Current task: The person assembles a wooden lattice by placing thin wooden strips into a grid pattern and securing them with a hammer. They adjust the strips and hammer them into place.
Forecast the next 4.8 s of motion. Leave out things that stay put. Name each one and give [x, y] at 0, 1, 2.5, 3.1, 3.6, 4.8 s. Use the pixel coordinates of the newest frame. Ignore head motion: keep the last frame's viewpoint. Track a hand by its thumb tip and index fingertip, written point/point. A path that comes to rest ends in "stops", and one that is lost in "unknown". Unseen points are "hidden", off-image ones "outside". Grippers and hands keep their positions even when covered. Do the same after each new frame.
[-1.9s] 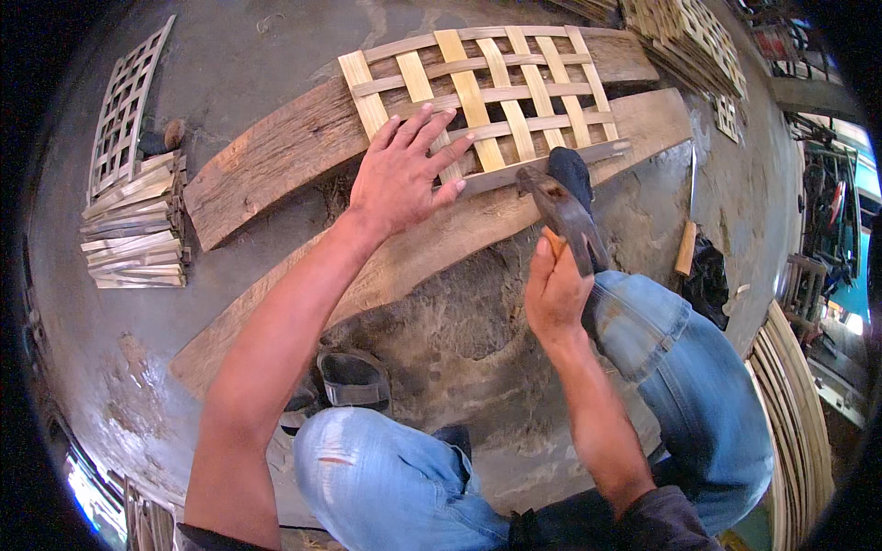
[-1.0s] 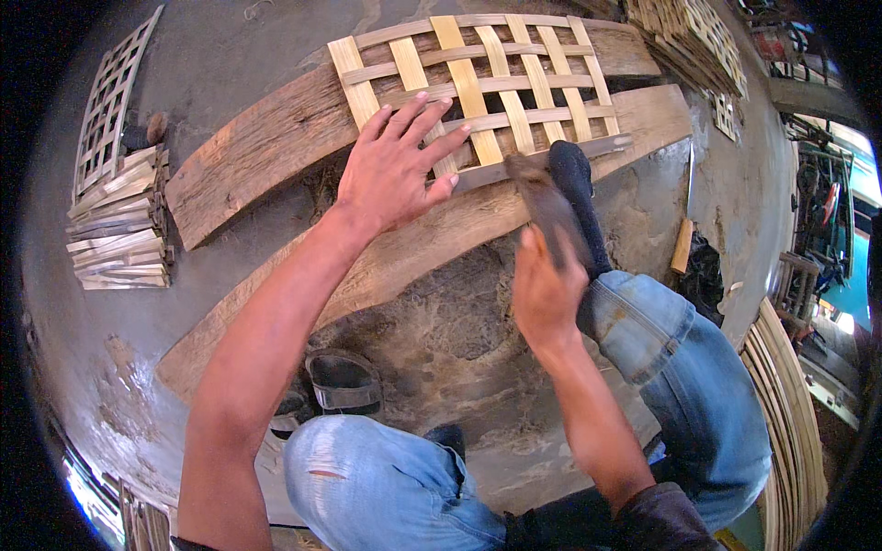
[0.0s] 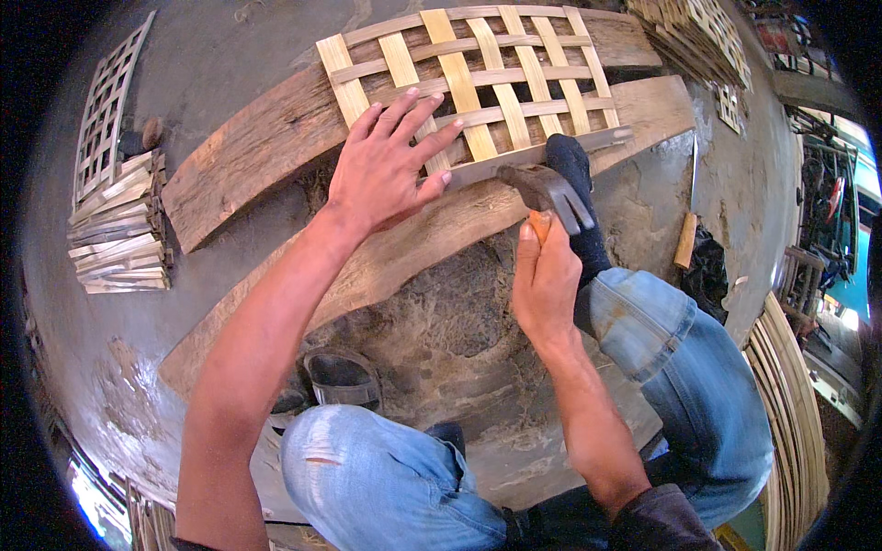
claw hammer with orange and teal handle: [542, 220] [539, 211] [464, 257] [472, 229] [478, 216] [588, 218]
right hand: [523, 229]/[528, 213] [523, 217]/[532, 217] [460, 273]/[470, 246] [468, 248]/[484, 225] [478, 239]/[492, 213] [564, 220]/[557, 230]

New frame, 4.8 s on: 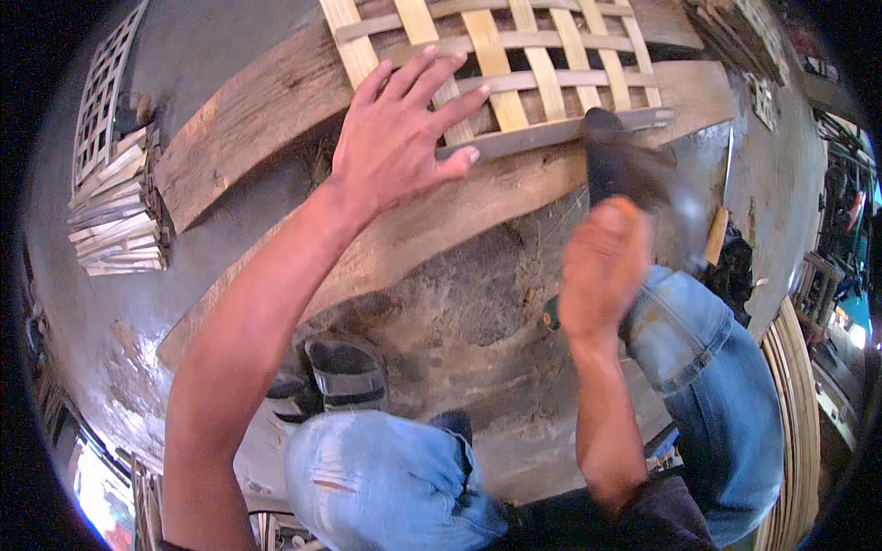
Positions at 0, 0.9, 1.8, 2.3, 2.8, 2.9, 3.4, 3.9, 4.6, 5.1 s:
claw hammer with orange and teal handle: [627, 205] [582, 200] [622, 209] [625, 206] [599, 202] [578, 201] [541, 228] [501, 183] [461, 223] [505, 183]
left hand: [464, 149]/[485, 89] [461, 149]/[484, 88] [457, 150]/[481, 91] [451, 152]/[481, 91] [450, 152]/[481, 90] [451, 148]/[483, 88] [449, 141]/[478, 88] [444, 131]/[478, 88] [453, 130]/[481, 89] [442, 124]/[482, 87]
right hand: [601, 205]/[591, 215] [559, 203]/[563, 199] [572, 201]/[565, 210] [572, 196]/[570, 194] [557, 198]/[565, 195] [545, 198]/[558, 192] [513, 226]/[539, 198] [497, 209]/[513, 191] [462, 246]/[480, 219] [500, 205]/[521, 199]

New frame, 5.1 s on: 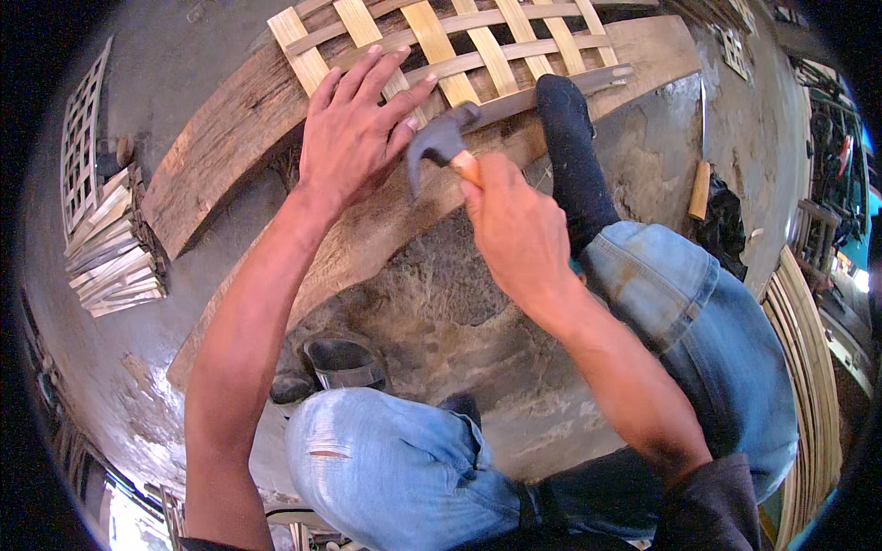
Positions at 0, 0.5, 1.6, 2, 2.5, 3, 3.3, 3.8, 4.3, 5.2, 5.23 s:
claw hammer with orange and teal handle: [466, 165] [462, 161] [463, 182] [538, 182] [572, 164] [519, 145] [509, 132] [623, 45] [641, 216] [630, 226] [630, 226]
left hand: [400, 119]/[433, 78] [397, 123]/[432, 79] [404, 119]/[430, 78] [416, 132]/[431, 80] [414, 130]/[433, 77] [412, 132]/[433, 79] [409, 131]/[434, 77] [402, 132]/[422, 79] [403, 131]/[423, 79] [333, 65]/[341, 31] [324, 68]/[332, 34]
right hand: [464, 188]/[483, 179] [455, 188]/[476, 179] [457, 197]/[472, 179] [507, 186]/[519, 162] [517, 164]/[529, 163] [503, 151]/[513, 158] [493, 141]/[508, 151] [603, 51]/[603, 66] [636, 224]/[639, 213] [724, 212]/[725, 212] [717, 212]/[717, 212]

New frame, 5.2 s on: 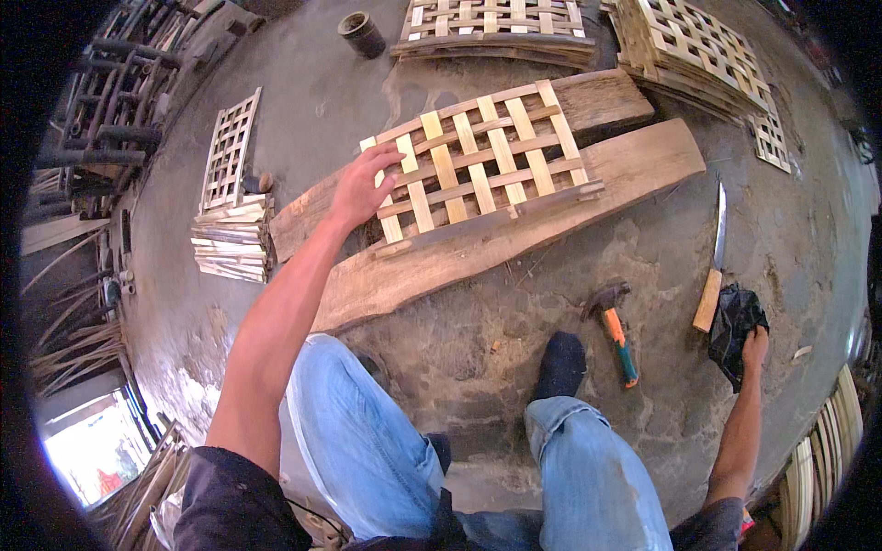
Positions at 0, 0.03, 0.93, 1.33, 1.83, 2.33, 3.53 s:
left hand: [393, 175]/[400, 153] [387, 176]/[395, 154] [442, 167]/[451, 149] [473, 162]/[483, 144] [443, 182]/[446, 162] [512, 221]/[508, 202] [514, 215]/[512, 193]
right hand: [756, 325]/[758, 324] [750, 325]/[751, 326] [742, 333]/[741, 333] [746, 345]/[746, 341] [742, 313]/[746, 306] [537, 197]/[537, 189] [534, 207]/[529, 197]

